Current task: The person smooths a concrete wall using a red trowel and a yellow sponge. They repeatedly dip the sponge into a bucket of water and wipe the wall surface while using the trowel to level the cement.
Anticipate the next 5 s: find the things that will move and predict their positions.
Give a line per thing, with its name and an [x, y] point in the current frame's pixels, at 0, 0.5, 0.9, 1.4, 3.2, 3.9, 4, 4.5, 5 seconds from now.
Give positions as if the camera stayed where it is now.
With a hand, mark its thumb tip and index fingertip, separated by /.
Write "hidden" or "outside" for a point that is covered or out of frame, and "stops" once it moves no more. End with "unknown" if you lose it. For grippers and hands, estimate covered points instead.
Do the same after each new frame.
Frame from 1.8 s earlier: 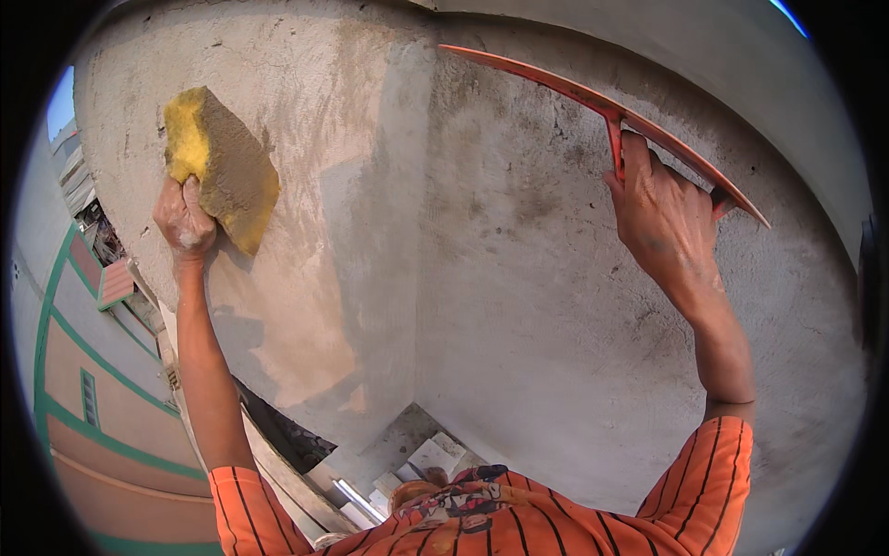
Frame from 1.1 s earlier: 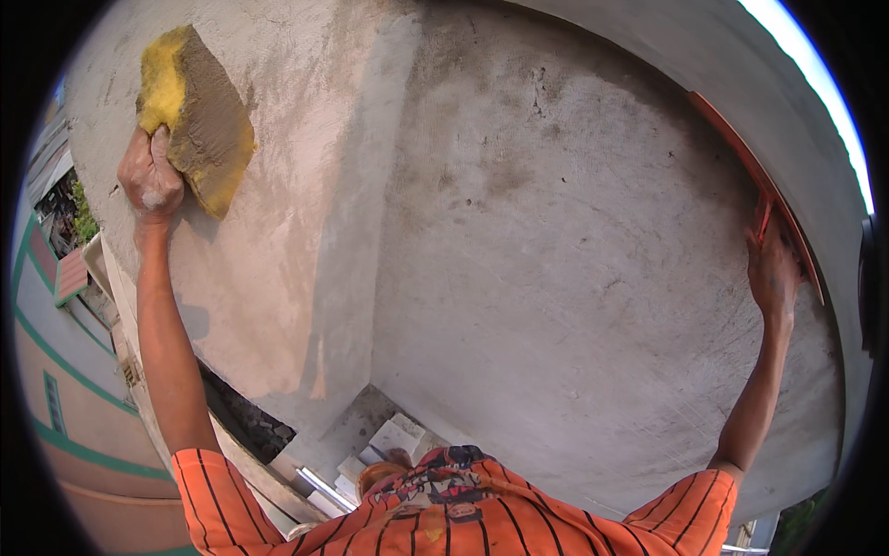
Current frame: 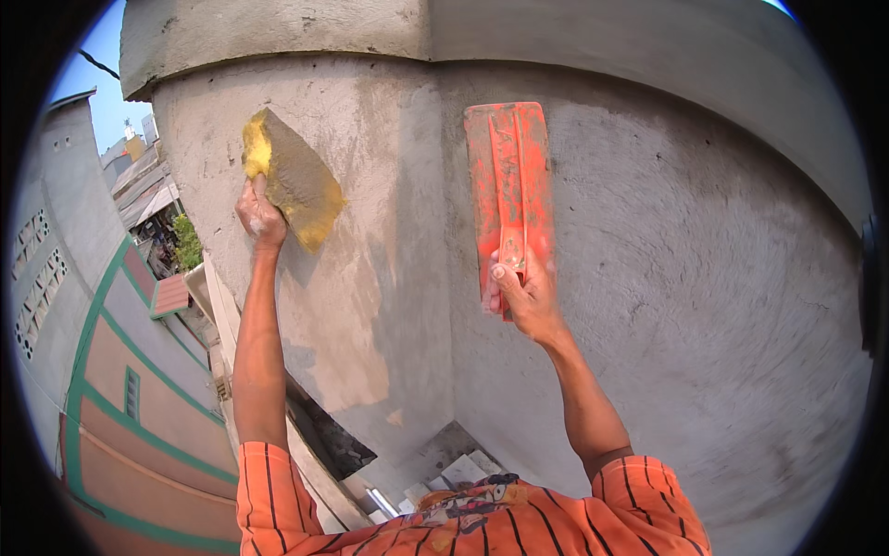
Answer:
red plastering trowel: [510, 206] [617, 108] [761, 237] [456, 348] [349, 543] [358, 544] [359, 544] [384, 485] [432, 290]
yellow sponge: [293, 178] [282, 179] [292, 169] [308, 360] [492, 555] [492, 554] outside outside [306, 425]
left hand: [260, 181]/[266, 175] [257, 182]/[260, 177] [265, 169]/[270, 167] [279, 369]/[288, 366] outside outside outside outside [289, 439]/[298, 434]
right hand: [491, 264]/[494, 263] [586, 122]/[589, 137] [731, 286]/[726, 262] [479, 396]/[482, 388] [337, 536]/[334, 539] [352, 534]/[344, 535] [362, 537]/[351, 536] [402, 483]/[394, 485] [411, 331]/[416, 320]

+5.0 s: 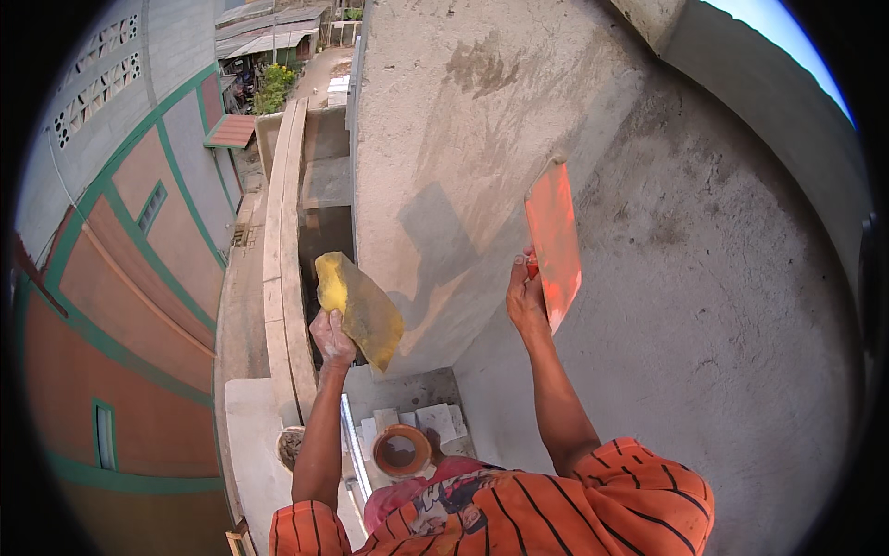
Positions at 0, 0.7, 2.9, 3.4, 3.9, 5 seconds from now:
red plastering trowel: [556, 243] [706, 139] [739, 142] [734, 140] [739, 149] [684, 115]
yellow sponge: [360, 307] [494, 46] stops
left hand: [335, 314]/[344, 313] [474, 30]/[463, 35] stops
right hand: [515, 269]/[525, 262] [669, 134]/[659, 143] [707, 128]/[692, 132] [700, 121]/[688, 129] [714, 134]/[704, 125] [655, 107]/[644, 117]

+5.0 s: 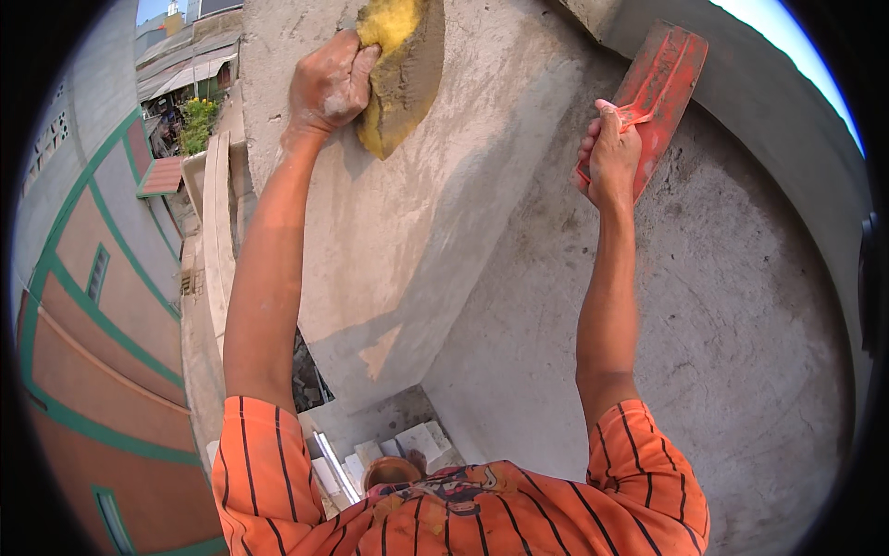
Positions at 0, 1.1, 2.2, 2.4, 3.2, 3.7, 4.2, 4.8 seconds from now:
red plastering trowel: [646, 114] [659, 107] [715, 169] [683, 156] [741, 188] [748, 206] [712, 161] [746, 209]
right hand: [610, 107]/[596, 119] [610, 94]/[601, 107] [675, 162]/[662, 149] [650, 160]/[636, 154] [713, 174]/[701, 162] [720, 204]/[708, 190] [672, 149]/[663, 143] [717, 215]/[706, 199]

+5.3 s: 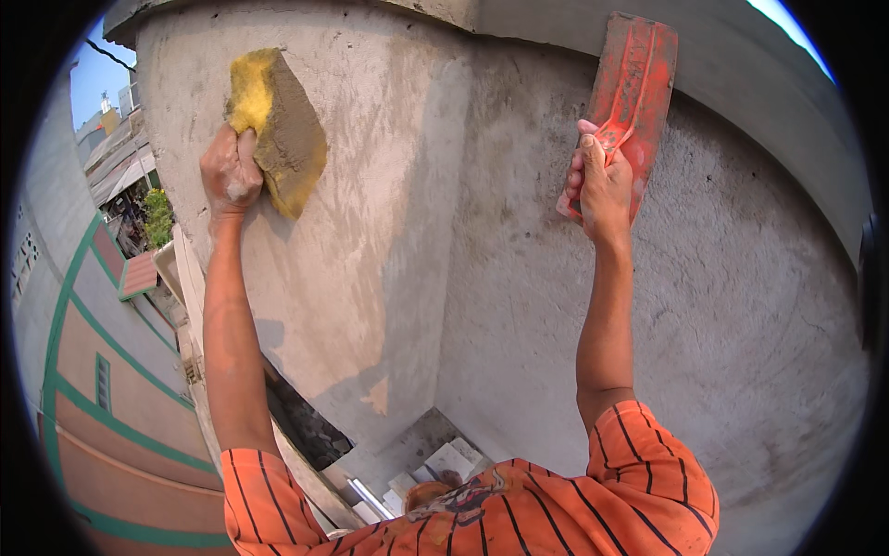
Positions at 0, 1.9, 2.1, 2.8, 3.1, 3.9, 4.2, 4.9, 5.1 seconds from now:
red plastering trowel: [624, 118] [576, 183] [510, 287] [465, 492] [456, 490] [465, 485] [449, 495] [456, 517] [459, 505]
yellow sponge: [279, 129] [295, 152] [299, 191] [405, 541] [446, 531] [440, 508] [438, 514] [437, 503] [429, 503]
left hand: [247, 128]/[247, 132] [242, 127]/[244, 120] [245, 168]/[248, 152] [387, 544]/[396, 533] [430, 527]/[437, 527] [436, 506]/[428, 504] [428, 507]/[434, 507] [429, 502]/[425, 502] [418, 497]/[417, 496]
right hand: [591, 135]/[582, 128] [576, 264]/[548, 247] [542, 332]/[521, 337] [465, 490]/[470, 484] [459, 479]/[460, 488] [469, 475]/[464, 481] [454, 486]/[451, 491] [456, 505]/[456, 512] [462, 494]/[460, 501]

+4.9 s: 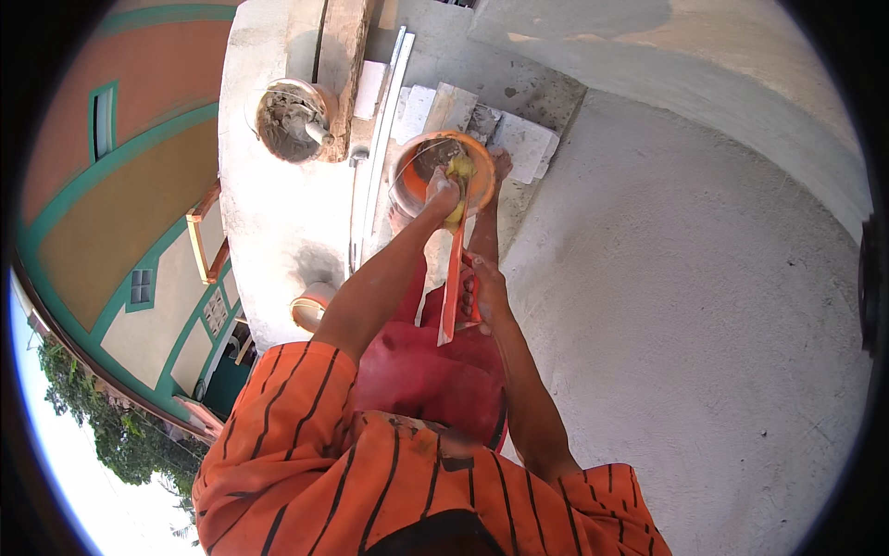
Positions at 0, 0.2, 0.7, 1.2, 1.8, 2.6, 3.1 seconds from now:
red plastering trowel: [454, 267] [487, 301] [780, 517] hidden hidden hidden hidden
yellow sponge: [457, 188] [452, 187] [670, 254] hidden hidden hidden hidden
left hand: [452, 177]/[447, 167] [452, 165]/[451, 158] [717, 293]/[710, 190] unknown
right hand: [476, 259]/[463, 255] [514, 301]/[496, 293] [737, 545]/[740, 517] unknown

